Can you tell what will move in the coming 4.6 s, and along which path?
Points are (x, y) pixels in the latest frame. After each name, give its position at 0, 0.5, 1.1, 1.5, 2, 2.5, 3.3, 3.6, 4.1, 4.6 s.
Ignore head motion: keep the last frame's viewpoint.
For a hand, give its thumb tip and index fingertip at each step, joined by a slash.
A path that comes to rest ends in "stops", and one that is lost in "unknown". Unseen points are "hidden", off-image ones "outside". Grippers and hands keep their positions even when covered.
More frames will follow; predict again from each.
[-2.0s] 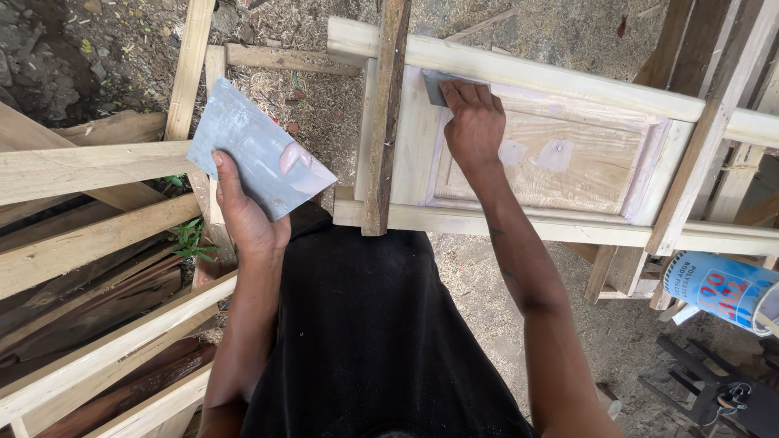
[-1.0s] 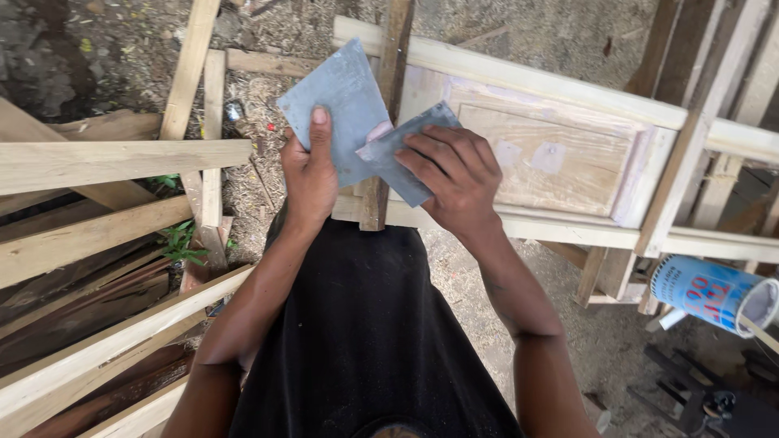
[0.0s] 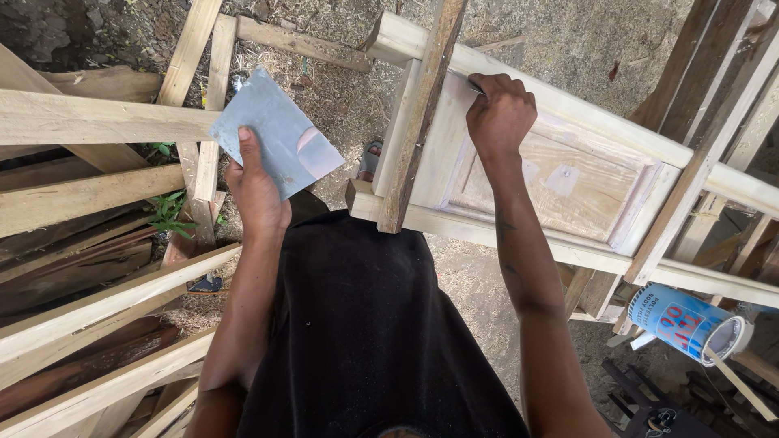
large metal putty scraper: (275, 134) (275, 133) (284, 142) (280, 146) (292, 125) (359, 117) (369, 94) (384, 94) (321, 52) (297, 78)
small metal putty scraper: (480, 85) (468, 97) (469, 110) (468, 112) (483, 131) (428, 201) (494, 188) (482, 178) (498, 103) (478, 95)
left hand: (242, 132)/(258, 118) (244, 130)/(259, 116) (257, 136)/(273, 122) (250, 143)/(265, 131) (260, 121)/(277, 106) (324, 128)/(349, 104) (336, 98)/(363, 93) (362, 99)/(382, 107) (282, 60)/(307, 47) (258, 77)/(284, 66)
right hand: (485, 97)/(473, 79) (476, 117)/(467, 85) (470, 129)/(460, 93) (470, 135)/(457, 97) (497, 150)/(482, 125) (406, 224)/(419, 208) (478, 197)/(486, 194) (497, 195)/(472, 185) (511, 119)/(503, 99) (487, 112)/(481, 89)

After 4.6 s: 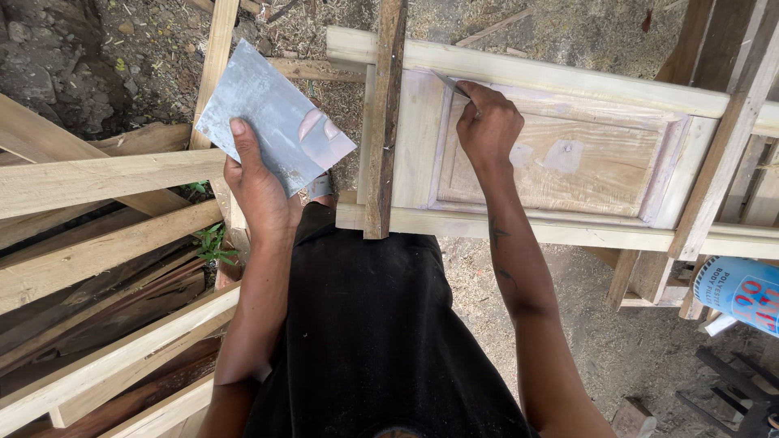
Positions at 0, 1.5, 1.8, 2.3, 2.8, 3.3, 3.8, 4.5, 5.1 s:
large metal putty scraper: (273, 117) (284, 137) (289, 137) (274, 149) (284, 147) (285, 147) (285, 146) (273, 169) (275, 166)
small metal putty scraper: (463, 90) (454, 105) (460, 107) (418, 108) (419, 112) (426, 109) (427, 120) (474, 102) (451, 125)
left hand: (234, 126)/(260, 108) (249, 136)/(269, 124) (254, 136)/(274, 124) (239, 147)/(255, 133) (250, 144)/(266, 135) (253, 144)/(268, 133) (253, 144)/(267, 134) (242, 176)/(260, 166) (243, 172)/(263, 162)
right hand: (475, 104)/(463, 83) (465, 126)/(448, 100) (480, 129)/(468, 103) (436, 122)/(416, 111) (434, 124)/(416, 114) (446, 141)/(429, 105) (454, 141)/(432, 119) (465, 104)/(461, 87) (457, 137)/(442, 118)

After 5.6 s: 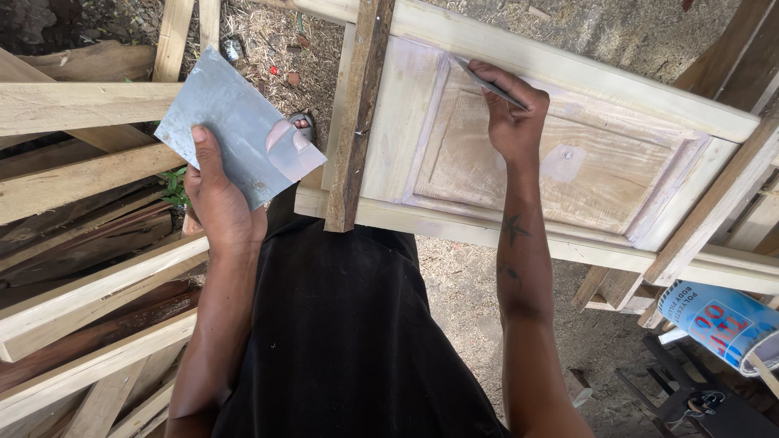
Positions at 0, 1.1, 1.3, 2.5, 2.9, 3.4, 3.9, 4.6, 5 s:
large metal putty scraper: (237, 128) (245, 118) (247, 116) (296, 128) (290, 145) (197, 145) (218, 136) (219, 139) (222, 141)
small metal putty scraper: (491, 85) (458, 125) (455, 158) (403, 243) (430, 192) (451, 109) (450, 107) (454, 127) (453, 107)
left hand: (196, 135)/(229, 124) (201, 124)/(231, 108) (204, 118)/(233, 102) (254, 157)/(297, 124) (239, 160)/(280, 117) (145, 175)/(172, 126) (165, 164)/(189, 119) (169, 166)/(190, 125) (173, 168)/(194, 128)
right hand: (484, 86)/(479, 72) (467, 141)/(444, 122) (469, 168)/(440, 151) (384, 263)/(398, 242) (413, 193)/(422, 185) (463, 125)/(445, 104) (457, 118)/(445, 103) (456, 132)/(448, 123) (455, 116)/(448, 106)

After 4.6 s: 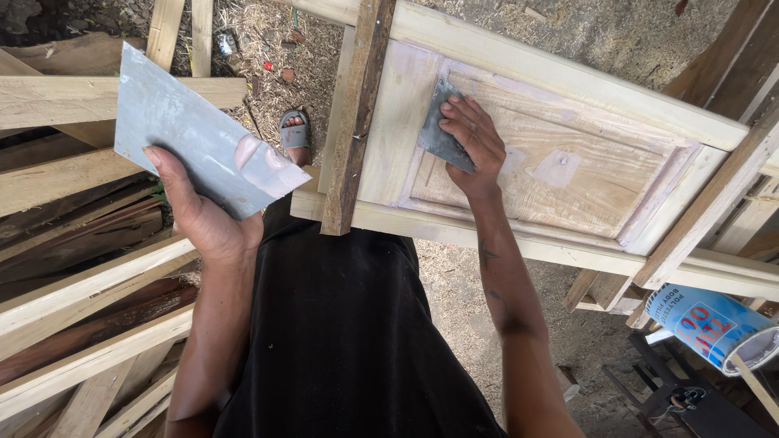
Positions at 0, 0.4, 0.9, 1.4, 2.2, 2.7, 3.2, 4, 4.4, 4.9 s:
large metal putty scraper: (203, 135) (207, 137) (207, 138) (211, 134) (220, 123) (215, 134) (264, 120) (268, 125) (167, 110) (204, 135)
small metal putty scraper: (448, 127) (448, 106) (447, 108) (445, 110) (438, 107) (423, 102) (455, 187) (368, 219) (436, 89) (443, 85)
left hand: (149, 163)/(174, 119) (154, 165)/(178, 122) (152, 165)/(180, 122) (157, 161)/(183, 116) (169, 144)/(194, 105) (163, 155)/(192, 116) (218, 133)/(253, 101) (229, 124)/(276, 131) (112, 124)/(166, 96) (158, 140)/(184, 112)
right hand: (450, 132)/(442, 122) (450, 116)/(442, 105) (449, 117)/(440, 106) (449, 122)/(439, 109) (454, 129)/(441, 96) (442, 124)/(424, 92) (450, 181)/(453, 174) (398, 226)/(365, 225) (467, 120)/(438, 86) (450, 113)/(427, 73)

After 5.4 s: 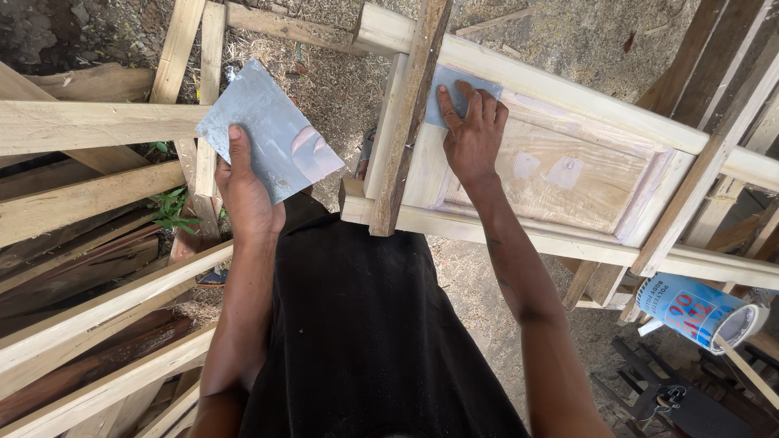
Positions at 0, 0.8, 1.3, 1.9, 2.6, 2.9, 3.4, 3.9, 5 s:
large metal putty scraper: (268, 131) (268, 137) (275, 137) (275, 137) (267, 132) (308, 125) (348, 156) (262, 170) (286, 29)
small metal putty scraper: (461, 99) (470, 96) (466, 92) (465, 93) (451, 161) (447, 223) (430, 226) (425, 217) (473, 234)
left hand: (234, 131)/(246, 112) (237, 134)/(250, 111) (244, 132)/(256, 111) (244, 130)/(258, 110) (232, 127)/(248, 104) (268, 129)/(297, 110) (305, 155)/(340, 138) (229, 185)/(253, 160) outside
right hand: (461, 121)/(441, 88) (473, 122)/(453, 85) (462, 118)/(447, 82) (463, 119)/(445, 82) (478, 156)/(446, 147) (440, 225)/(442, 219) (413, 230)/(419, 226) (427, 213)/(418, 208) (467, 239)/(475, 227)

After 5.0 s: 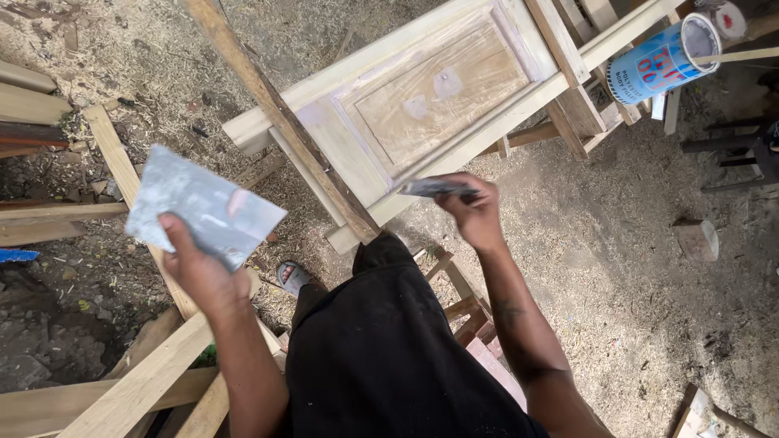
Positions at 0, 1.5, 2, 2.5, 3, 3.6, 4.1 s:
large metal putty scraper: (204, 209) (506, 22) (392, 46) (434, 79) (460, 51) (464, 35) (454, 43)
small metal putty scraper: (438, 189) (569, 35) (498, 79) (542, 47) (548, 57) (565, 56) (529, 91)
left hand: (162, 218)/(180, 203) (512, 39)/(517, 71) (386, 52)/(372, 52) (420, 81)/(419, 84) (451, 67)/(450, 60) (457, 46)/(463, 58) (446, 57)/(452, 63)
right hand: (440, 195)/(433, 183) (570, 54)/(563, 54) (509, 83)/(493, 77) (540, 55)/(545, 46) (558, 78)/(559, 66) (562, 73)/(566, 67) (530, 101)/(526, 99)

